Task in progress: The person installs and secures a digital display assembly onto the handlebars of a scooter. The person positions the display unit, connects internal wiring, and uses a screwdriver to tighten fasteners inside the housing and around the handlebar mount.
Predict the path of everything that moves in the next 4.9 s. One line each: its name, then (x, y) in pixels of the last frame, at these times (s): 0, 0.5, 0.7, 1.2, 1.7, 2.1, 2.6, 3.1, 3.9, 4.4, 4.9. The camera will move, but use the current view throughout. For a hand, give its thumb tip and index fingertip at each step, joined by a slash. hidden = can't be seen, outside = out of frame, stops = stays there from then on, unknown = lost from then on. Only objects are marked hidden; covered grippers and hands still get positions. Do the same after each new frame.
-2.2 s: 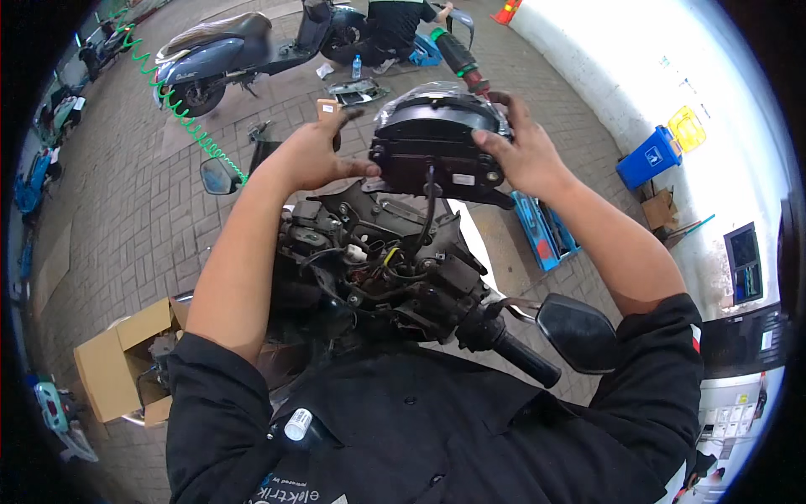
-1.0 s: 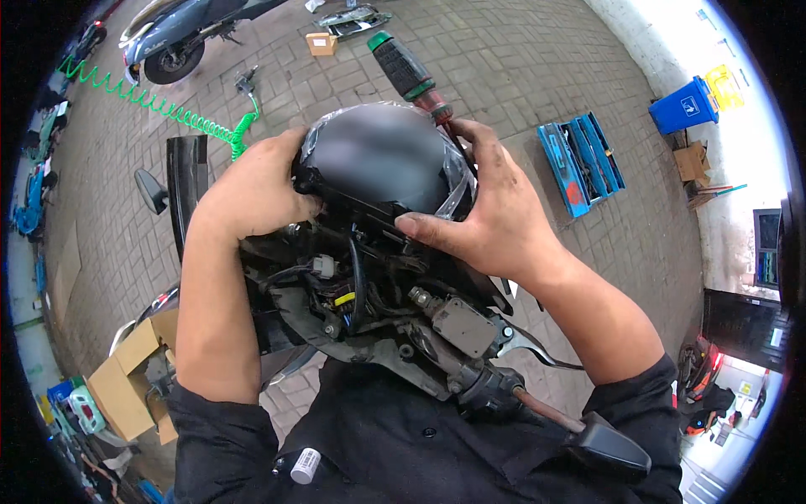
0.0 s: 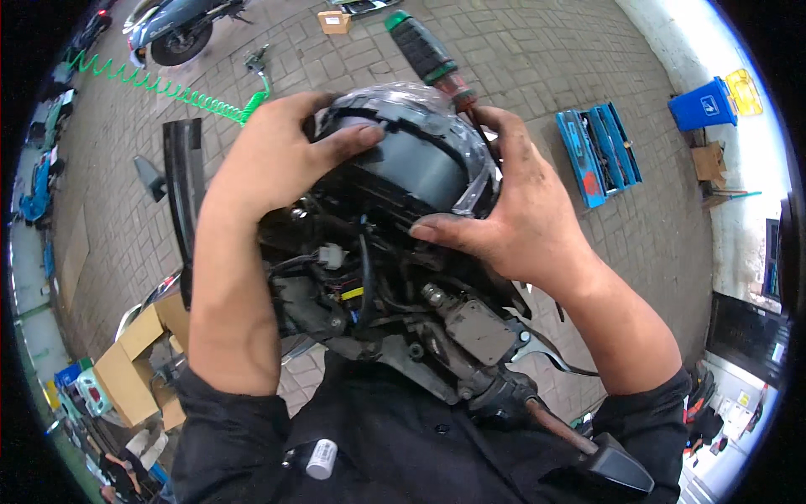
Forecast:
black display unit with plastic film: (405, 161) (433, 157) (436, 151) (438, 155) (408, 161) (404, 162) (408, 166) (398, 158) (397, 141) (389, 133) (379, 128)
long screwdriver with green, black and red handle: (458, 93) (476, 87) (480, 81) (466, 84) (460, 90) (539, 41) (457, 91) (460, 87) (460, 65) (451, 56) (444, 45)
left hand: (366, 136)/(340, 101) (412, 132)/(366, 100) (416, 121)/(370, 86) (415, 129)/(365, 95) (372, 136)/(340, 97) (355, 142)/(339, 96) (352, 131)/(341, 96) (363, 186)/(336, 95) (363, 151)/(334, 87) (432, 291)/(428, 260) (386, 343)/(393, 298)
right hand: (424, 228)/(482, 106) (447, 213)/(503, 109) (452, 203)/(508, 106) (451, 213)/(499, 105) (438, 205)/(486, 103) (541, 107)/(545, 78) (450, 220)/(475, 106) (442, 211)/(481, 101) (436, 163)/(482, 82) (416, 165)/(483, 74) (411, 130)/(470, 61)

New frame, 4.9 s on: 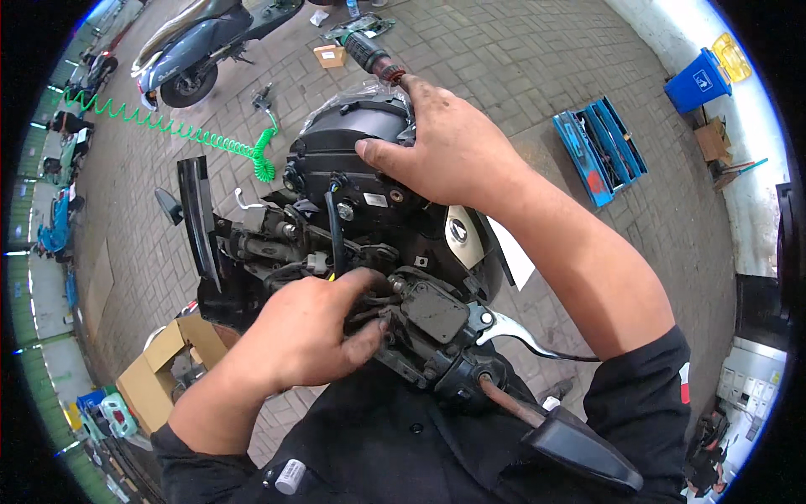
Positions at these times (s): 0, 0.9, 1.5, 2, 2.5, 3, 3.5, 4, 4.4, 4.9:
black display unit with plastic film: (346, 151) (336, 147) (334, 146) (339, 152) (342, 168) (351, 163) (377, 155) (358, 162) (341, 156) (344, 158)
long screwdriver with green, black and red handle: (389, 72) (375, 71) (376, 70) (381, 80) (368, 92) (388, 83) (404, 80) (392, 84) (384, 86) (381, 88)
left hand: (366, 335)/(373, 295) (383, 318)/(382, 282) (380, 321)/(390, 265) (382, 321)/(390, 272) (365, 352)/(366, 302) (308, 286)/(298, 267) (305, 261)/(308, 226) (285, 254)/(296, 237) (281, 252)/(280, 243) (269, 252)/(275, 242)
right hand: (369, 148)/(420, 80) (357, 158)/(409, 86) (355, 159)/(407, 83) (363, 178)/(415, 91) (367, 205)/(410, 107) (381, 167)/(425, 87) (402, 143)/(434, 87) (381, 157)/(423, 87) (366, 172)/(419, 94) (363, 181)/(412, 100)

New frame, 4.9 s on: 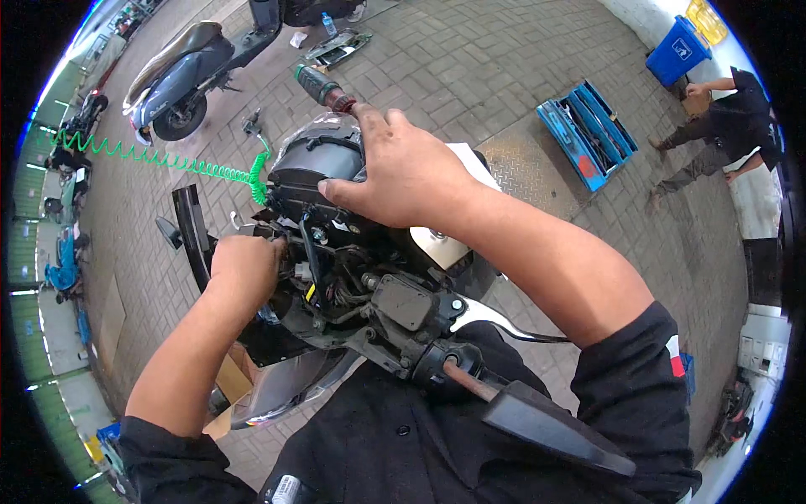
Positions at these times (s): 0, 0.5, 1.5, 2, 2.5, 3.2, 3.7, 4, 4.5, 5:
black display unit with plastic film: (315, 170) (316, 171) (333, 188) (338, 189) (335, 187) (341, 191) stops
long screwdriver with green, black and red handle: (341, 102) (338, 104) (337, 113) (342, 115) (345, 110) (666, 226) (609, 263) (605, 229) (597, 131) (583, 39)
left hand: (263, 266)/(268, 256) (255, 261)/(259, 244) (308, 221)/(284, 177) (320, 220)/(286, 170) (314, 219)/(285, 171) (281, 348)/(310, 320) (418, 397)/(415, 390) (449, 387)/(441, 386) (484, 342)/(475, 336) (551, 295)/(533, 296)
right hand: (333, 189)/(373, 109) (338, 201)/(371, 115) (359, 221)/(368, 118) (370, 227)/(374, 121) (361, 219)/(383, 108) (667, 251)/(649, 254) (608, 266)/(599, 274) (601, 245)/(598, 239) (595, 142)/(590, 136) (572, 40)/(568, 61)

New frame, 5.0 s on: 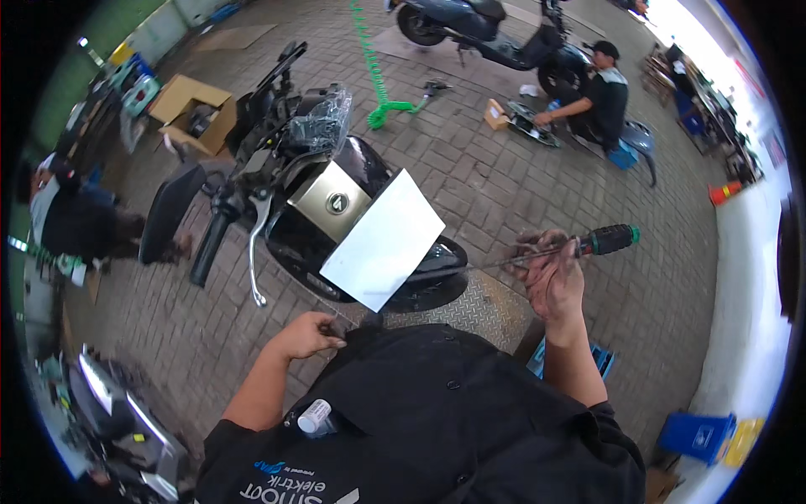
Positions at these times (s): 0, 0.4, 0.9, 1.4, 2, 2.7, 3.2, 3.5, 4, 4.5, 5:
long screwdriver with green, black and red handle: (579, 247) (586, 199) (533, 111) (475, 47) (448, 15) (192, 36) (205, 68) (223, 83) (234, 71) (240, 68) (246, 70)
left hand: (339, 344)/(336, 331) (386, 311)/(377, 295) (375, 263)/(363, 254) (408, 220)/(396, 216) (424, 217)/(411, 219) (277, 179)/(264, 188) (292, 194)/(288, 200) (298, 200)/(296, 205) stops
right hand: (569, 236)/(543, 244) (580, 192)/(556, 212) (530, 103)/(511, 126) (475, 46)/(465, 69) (442, 26)/(439, 52) (196, 50)/(198, 77) (216, 84)/(220, 98) (235, 97)/(227, 103) (244, 88)/(240, 92) (248, 82)/(251, 89) (256, 85)/(258, 90)

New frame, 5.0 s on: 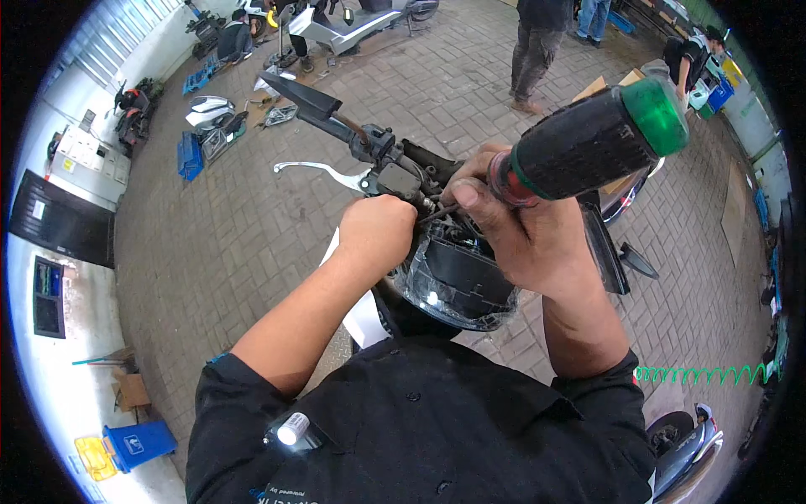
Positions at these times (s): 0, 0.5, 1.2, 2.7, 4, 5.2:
long screwdriver with green, black and red handle: (514, 176) (512, 164) (523, 136) (539, 155) (527, 146) (498, 138)
left hand: (397, 230)/(398, 228) (398, 227)/(397, 213) (434, 219)/(434, 205) (436, 221)/(436, 208) (453, 218)/(436, 208) (413, 260)/(409, 251)
right hand: (458, 192)/(460, 196) (452, 180)/(453, 188) (451, 169)/(454, 164) (445, 207)/(450, 187) (683, 172)/outside (568, 146)/(545, 68)

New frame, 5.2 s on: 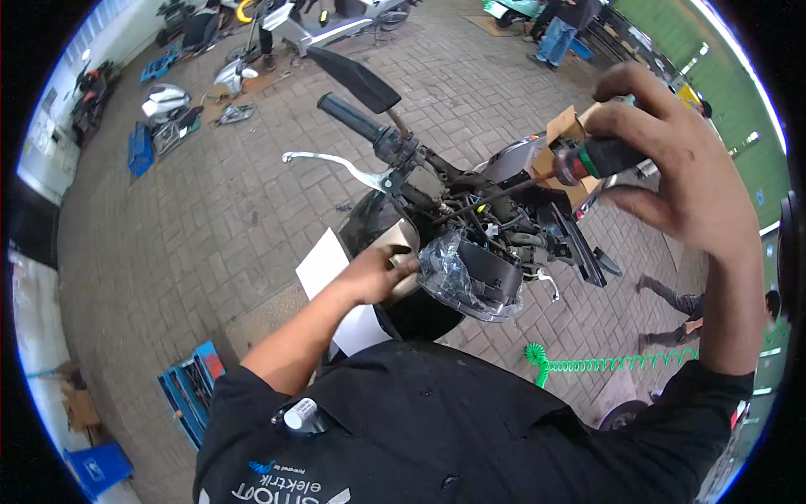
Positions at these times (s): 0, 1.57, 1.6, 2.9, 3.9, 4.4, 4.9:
long screwdriver with green, black and red handle: (569, 165) (647, 419) (651, 414) (662, 358) (672, 300) (672, 301) (663, 295)
left hand: (417, 262)/(405, 254) (418, 361)/(425, 351) (428, 363)/(433, 351) (533, 241)/(550, 222) (525, 231)/(534, 218) (526, 228)/(535, 217) (518, 236)/(525, 224)
right hand: (613, 178)/(616, 129) (656, 441)/(675, 413) (660, 435)/(677, 407) (678, 378)/(690, 353) (692, 318)/(698, 296) (693, 319)/(698, 297) (687, 314)/(691, 296)

